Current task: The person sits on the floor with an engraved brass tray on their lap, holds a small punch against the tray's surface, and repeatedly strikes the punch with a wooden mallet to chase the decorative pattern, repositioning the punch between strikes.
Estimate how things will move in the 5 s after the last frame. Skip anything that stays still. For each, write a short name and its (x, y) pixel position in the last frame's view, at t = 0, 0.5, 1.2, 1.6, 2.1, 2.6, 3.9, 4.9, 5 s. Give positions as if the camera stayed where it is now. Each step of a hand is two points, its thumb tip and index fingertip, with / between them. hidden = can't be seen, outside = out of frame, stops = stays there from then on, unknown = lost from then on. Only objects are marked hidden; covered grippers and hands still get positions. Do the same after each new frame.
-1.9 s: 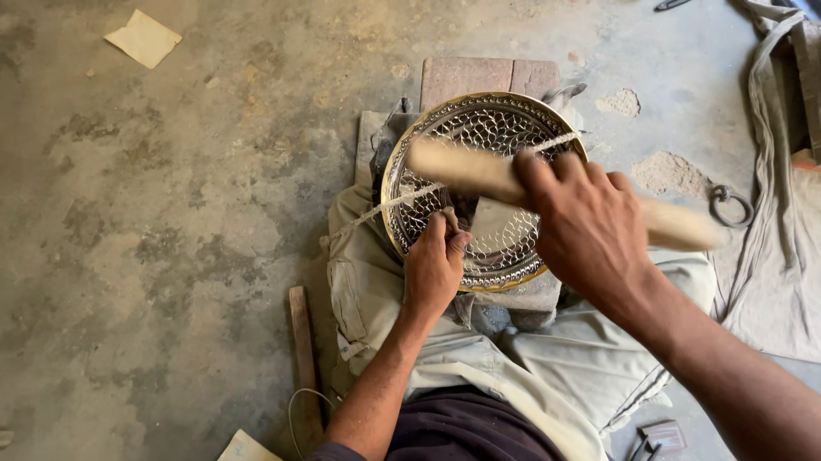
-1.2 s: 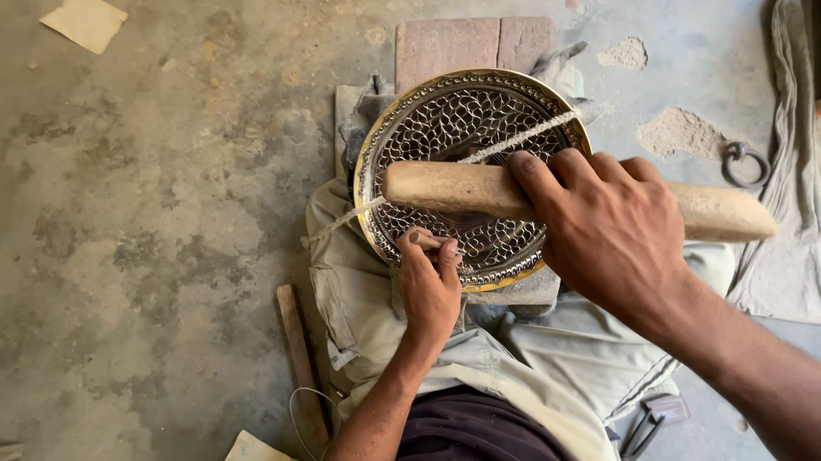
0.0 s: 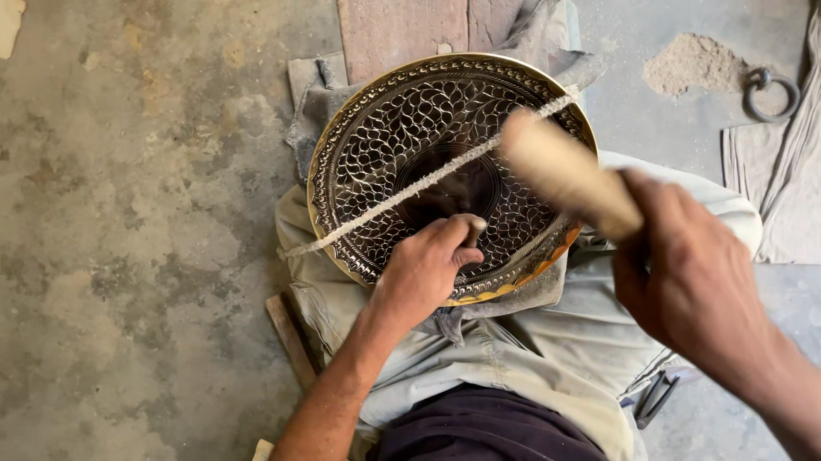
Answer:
wooden mallet: (622, 218) (617, 318) (681, 330) (635, 292) (637, 227) (553, 201) (629, 358) (627, 240) (597, 239)
small punch: (473, 233) (517, 261) (530, 260) (520, 254) (424, 255) hidden (537, 268) (476, 241) (466, 250)
left hand: (480, 248)/(478, 225) (495, 261)/(519, 257) (496, 261)/(530, 246) (489, 258)/(518, 241) (450, 251)/(432, 250) (452, 259)/(434, 257) (516, 270)/(534, 265) (483, 257)/(479, 235) (474, 257)/(462, 238)
right hand: (630, 239)/(621, 179) (589, 340)/(626, 287) (616, 356)/(660, 320) (605, 304)/(634, 264) (625, 249)/(615, 178) (549, 213)/(478, 152) (611, 369)/(642, 320) (639, 258)/(600, 196) (632, 245)/(584, 188)

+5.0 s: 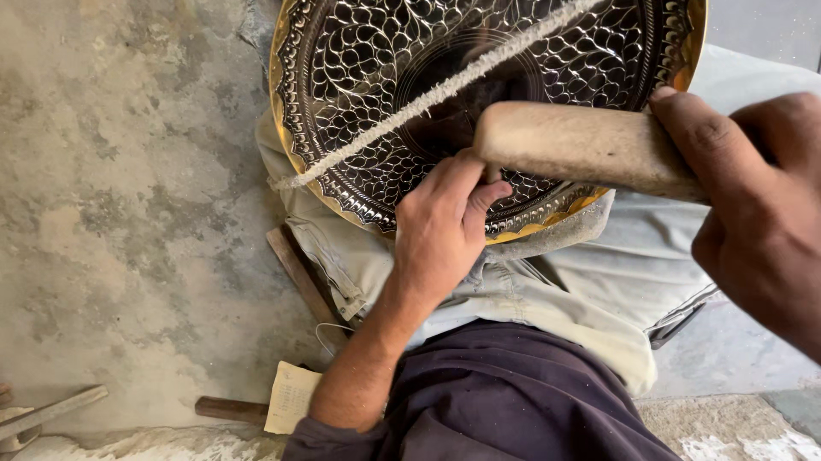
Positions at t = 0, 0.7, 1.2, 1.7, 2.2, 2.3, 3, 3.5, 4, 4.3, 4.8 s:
wooden mallet: (680, 156) (606, 139) (755, 166) (727, 242) (782, 222) (754, 206) (665, 122) (578, 99) (704, 104) (764, 98) (778, 153)
small punch: (493, 173) (520, 171) (540, 170) (583, 206) (587, 171) (583, 177) (462, 186) (443, 195) (495, 166) (531, 148) (538, 137)
left hand: (503, 181)/(488, 158) (478, 193)/(459, 189) (533, 182)/(540, 154) (550, 191)/(573, 184) (543, 180)/(573, 156) (537, 180)/(569, 160) (488, 181)/(472, 185) (481, 192)/(458, 197) (515, 178)/(497, 160) (540, 176)/(527, 144) (551, 169)/(550, 129)
right hand: (728, 163)/(676, 80) (623, 145)/(543, 71) (772, 190)/(742, 122) (701, 251)/(726, 201) (728, 235)/(747, 190) (734, 229)/(737, 184) (709, 157)/(649, 81) (638, 134)/(592, 74) (718, 116)/(678, 60) (774, 147)/(732, 92) (786, 205)/(772, 164)

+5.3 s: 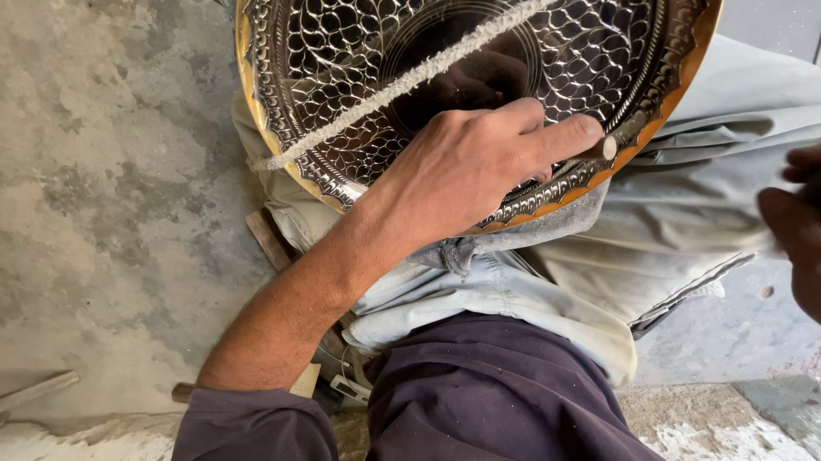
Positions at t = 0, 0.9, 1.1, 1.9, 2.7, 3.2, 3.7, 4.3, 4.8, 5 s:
wooden mallet: (813, 192) (639, 138) (658, 143) (667, 109) (783, 113) (772, 222) (744, 226) (745, 235) (713, 212) (663, 198)
small punch: (593, 150) (467, 174) (442, 179) (464, 159) (530, 157) (527, 164) (561, 211) (566, 212) (544, 202) hidden
left hand: (550, 155)/(591, 128) (468, 175)/(458, 166) (472, 179)/(455, 168) (483, 163)/(470, 161) (534, 181)/(536, 137) (535, 187)/(539, 139) (531, 218)/(561, 196) (537, 221)/(572, 196) (519, 202)/(544, 187) (498, 212)/(494, 193)
right hand: (763, 204)/(771, 169) (703, 144)/(658, 60) (664, 152)/(613, 62) (664, 140)/(652, 87) (725, 177)/(730, 171) (717, 275)/(717, 284) (700, 288)/(700, 288) (718, 284)/(717, 281) (692, 229)/(683, 188) (694, 218)/(663, 162)

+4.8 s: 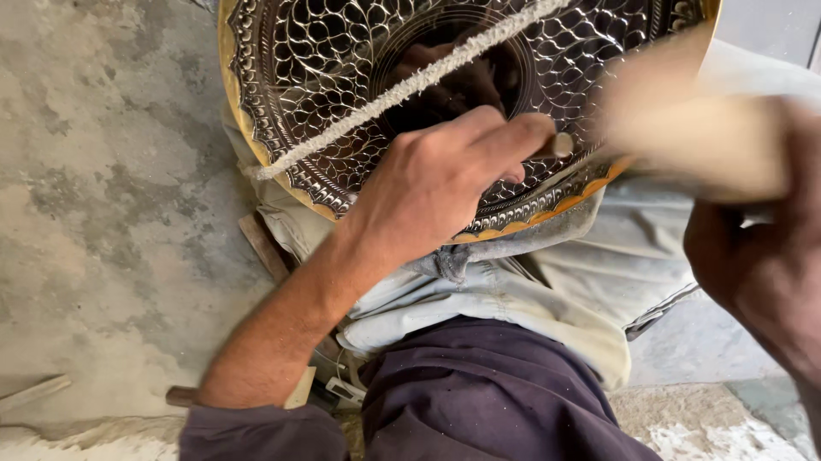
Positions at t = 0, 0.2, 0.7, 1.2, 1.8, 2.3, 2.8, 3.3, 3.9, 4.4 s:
wooden mallet: (757, 147) (686, 132) (548, 178) (503, 199) (611, 77) (797, 116) (796, 145) (747, 141) (684, 92) (711, 111)
small punch: (549, 147) hidden hidden hidden (444, 163) (486, 135) (524, 148) (517, 147) (536, 141) (552, 136)
left hand: (519, 150)/(549, 126) (495, 162)/(490, 138) (458, 186)/(444, 191) (469, 205)/(462, 198) (473, 170)/(458, 155) (500, 156)/(491, 124) (511, 166)/(530, 134) (509, 155)/(512, 130) (486, 159)/(468, 146) (514, 147)/(540, 122)
right hand: (728, 172)/(720, 118) (736, 151)/(701, 76) (576, 158)/(513, 68) (554, 163)/(474, 81) (701, 105)/(617, 15) (748, 179)/(743, 118) (747, 182)/(760, 127) (767, 162)/(760, 98) (761, 103)/(716, 25) (762, 160)/(751, 105)

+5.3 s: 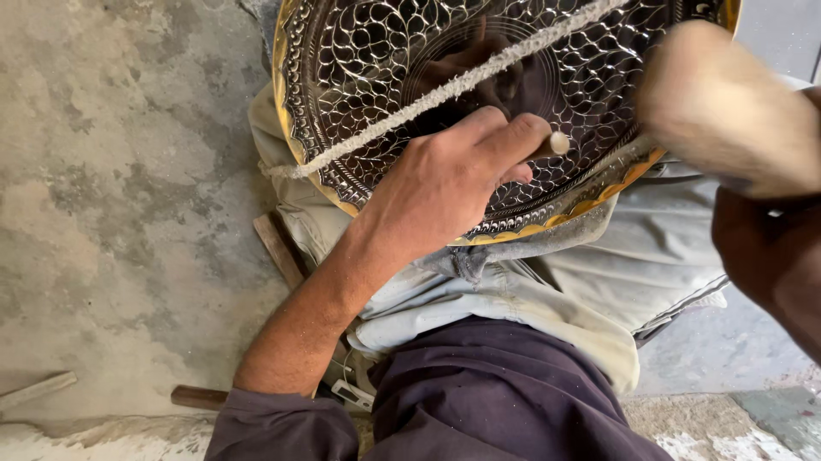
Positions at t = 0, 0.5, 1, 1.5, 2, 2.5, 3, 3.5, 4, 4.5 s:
wooden mallet: (763, 134) (766, 211) (614, 278) stops
small punch: (546, 147) (577, 158) (217, 256) outside outside (290, 179) (246, 83) (270, 161) (171, 116) outside
engraved brass tray: (490, 79) (490, 79) (490, 79) (472, 88) (471, 45) (480, 76) (499, 68) (500, 66) (492, 67) (525, 118)
white rope: (455, 87) (455, 87) (455, 87) (455, 87) (455, 87) (475, 67) (485, 3) (474, 18) outside outside
left hand: (535, 171)/(542, 143) (533, 149)/(579, 133) (245, 237)/(224, 225) (334, 42)/outside outside (318, 155)/(306, 146) (286, 73)/(266, 50) (290, 163)/(284, 138) (224, 78)/(210, 90) outside
right hand: (735, 186)/(751, 145) (743, 237)/(757, 218) (686, 261)/(712, 230) outside outside (674, 33)/outside (702, 7)/outside (671, 184)/(673, 157) (659, 38)/(634, 71) (751, 77)/(727, 63)

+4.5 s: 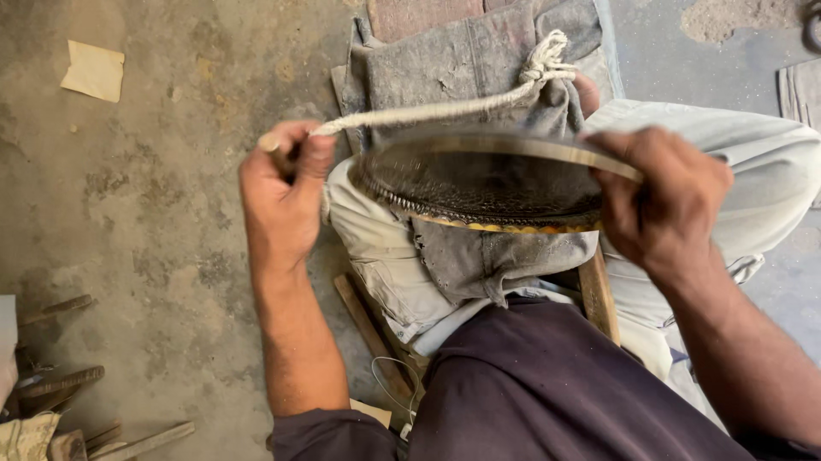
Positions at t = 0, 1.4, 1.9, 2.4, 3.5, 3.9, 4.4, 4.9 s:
wooden mallet: (598, 295) (598, 295) (598, 295) (598, 295) (710, 238) (677, 93) (579, 77) (561, 83)
small punch: (277, 152) (470, 57) (444, 35) (419, 13) (475, 191) (477, 194) (476, 194) hidden
engraved brass tray: (494, 182) hidden (498, 148) stops
white rope: (430, 111) (490, 33) (478, 84) (462, 109) stops
left hand: (328, 135)/(331, 139) (473, 57)/(466, 28) unknown

